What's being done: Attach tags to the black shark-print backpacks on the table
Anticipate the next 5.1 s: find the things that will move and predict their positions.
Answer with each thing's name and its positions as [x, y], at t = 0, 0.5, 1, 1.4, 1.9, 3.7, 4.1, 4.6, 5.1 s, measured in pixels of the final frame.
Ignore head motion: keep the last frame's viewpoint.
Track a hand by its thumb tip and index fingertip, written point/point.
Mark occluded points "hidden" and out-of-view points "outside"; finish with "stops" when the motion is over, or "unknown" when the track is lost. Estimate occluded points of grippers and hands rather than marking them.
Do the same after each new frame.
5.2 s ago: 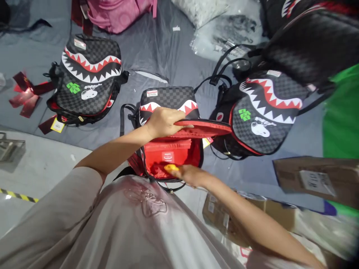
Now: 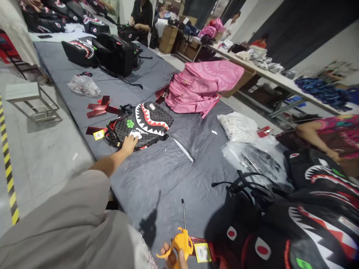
yellow air blow gun: [181, 245] [165, 215] [168, 230] [203, 204] [208, 217] hidden [211, 262] [226, 239] [166, 266]
black checkered shark-print backpack: [143, 126] [157, 146] [162, 170] [166, 185] [165, 185] [166, 180] [167, 183] stops
left hand: [134, 146]/[137, 136] [154, 117]/[158, 117] unknown
right hand: [187, 248]/[175, 236] [164, 211]/[161, 213] [166, 229]/[161, 231] [203, 207]/[200, 209] [214, 216]/[207, 222] unknown

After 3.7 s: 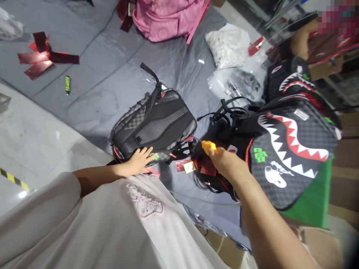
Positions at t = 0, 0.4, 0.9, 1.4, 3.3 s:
yellow air blow gun: hidden [197, 171] [208, 154] [165, 184] [159, 171]
black checkered shark-print backpack: [154, 127] [155, 129] [156, 129] [157, 129] [166, 119]
left hand: [147, 169]/[157, 155] [151, 143]/[151, 147] [154, 155]/[159, 145] [125, 122]/[126, 122] [132, 112]/[146, 123]

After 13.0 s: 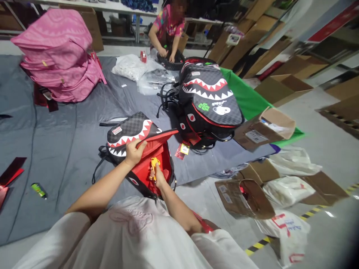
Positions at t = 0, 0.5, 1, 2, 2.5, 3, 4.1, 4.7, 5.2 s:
yellow air blow gun: [154, 165] [150, 168] [155, 168] [154, 164] [157, 156] [160, 150] hidden [260, 129] [290, 96]
black checkered shark-print backpack: [140, 153] [144, 149] [140, 149] [142, 149] [146, 153] [145, 153] [149, 153] [189, 124] [247, 90]
left hand: [145, 141]/[139, 149] [142, 134]/[134, 142] [146, 137]/[139, 144] [142, 134]/[135, 141] [148, 140]/[145, 141] [157, 183]/[154, 180] unknown
right hand: [157, 163]/[153, 171] [148, 170]/[148, 173] [149, 169]/[148, 171] [150, 167]/[151, 174] unknown

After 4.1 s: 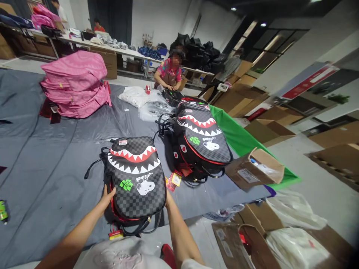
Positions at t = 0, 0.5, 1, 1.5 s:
yellow air blow gun: hidden [238, 172] [267, 143] [284, 180]
black checkered shark-print backpack: [136, 179] [175, 157] [230, 132] [258, 130]
right hand: [160, 182]/[157, 187] [217, 172]/[212, 164] [257, 141]/[253, 143] [277, 181]/[268, 173]

